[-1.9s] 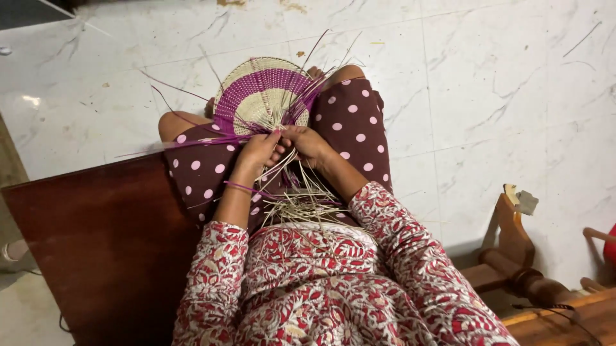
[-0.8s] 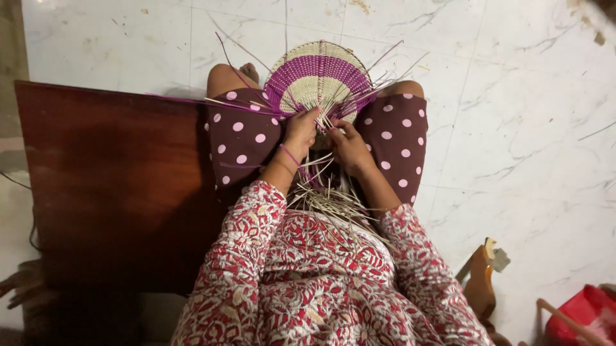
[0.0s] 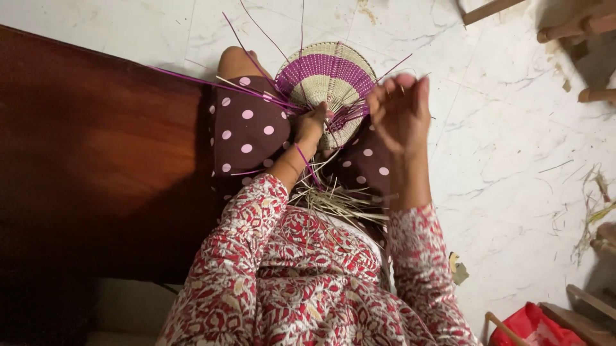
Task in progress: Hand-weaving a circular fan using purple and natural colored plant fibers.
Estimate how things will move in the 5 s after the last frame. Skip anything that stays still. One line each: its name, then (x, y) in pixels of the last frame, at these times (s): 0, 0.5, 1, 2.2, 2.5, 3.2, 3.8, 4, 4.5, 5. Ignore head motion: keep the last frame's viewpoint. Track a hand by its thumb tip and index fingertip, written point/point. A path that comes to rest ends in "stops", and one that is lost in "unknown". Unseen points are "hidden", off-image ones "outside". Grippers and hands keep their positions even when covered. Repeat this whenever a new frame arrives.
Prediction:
round purple and cream woven fan: (325, 89) (326, 90) (330, 89) (329, 94) (331, 91) (331, 101) (328, 95) (330, 96) (337, 90) (333, 90)
left hand: (327, 104)/(332, 113) (326, 110)/(331, 118) (329, 112)/(328, 119) (329, 123)/(325, 122) (326, 120)/(324, 120) (331, 116)/(323, 122) (329, 118)/(323, 117) (324, 118)/(323, 120) (330, 116)/(325, 122) (326, 121)/(325, 124)
right hand: (427, 82)/(401, 77) (339, 108)/(351, 104) (341, 110)/(344, 108) (320, 121)/(323, 91) (325, 113)/(325, 103) (363, 199)/(357, 191) (495, 177)/(496, 126) (342, 110)/(357, 125) (341, 128)/(332, 136) (328, 117)/(329, 137)

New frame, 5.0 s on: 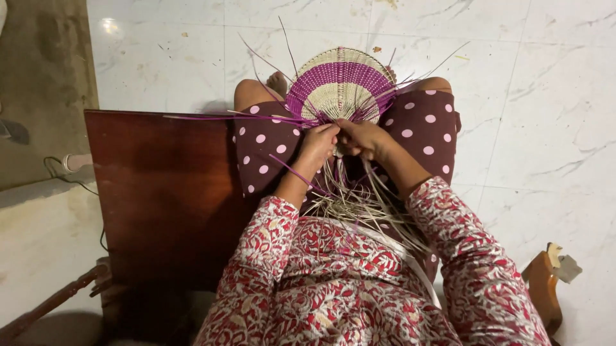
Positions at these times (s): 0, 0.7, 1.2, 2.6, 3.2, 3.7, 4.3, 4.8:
left hand: (340, 126)/(341, 128) (332, 134)/(334, 136) (340, 122)/(343, 128) (297, 125)/(296, 133) (309, 121)/(304, 127) (317, 120)/(307, 119) (357, 162)/(356, 160) (358, 143)/(359, 135)

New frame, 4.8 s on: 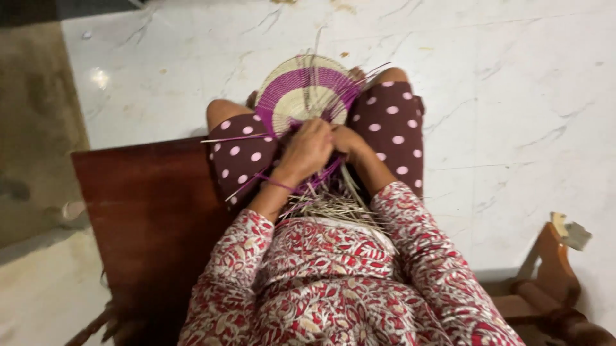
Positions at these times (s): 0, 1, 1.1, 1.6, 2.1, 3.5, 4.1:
round purple and cream woven fan: (307, 98) (306, 99) (307, 99) (307, 99) (298, 102) (289, 107) (290, 107)
left hand: (330, 141)/(330, 133) (312, 143)/(310, 142) (311, 147)/(309, 151) (305, 128)/(304, 148) (297, 133)/(304, 148) (307, 178)/(310, 184) (299, 133)/(302, 145)

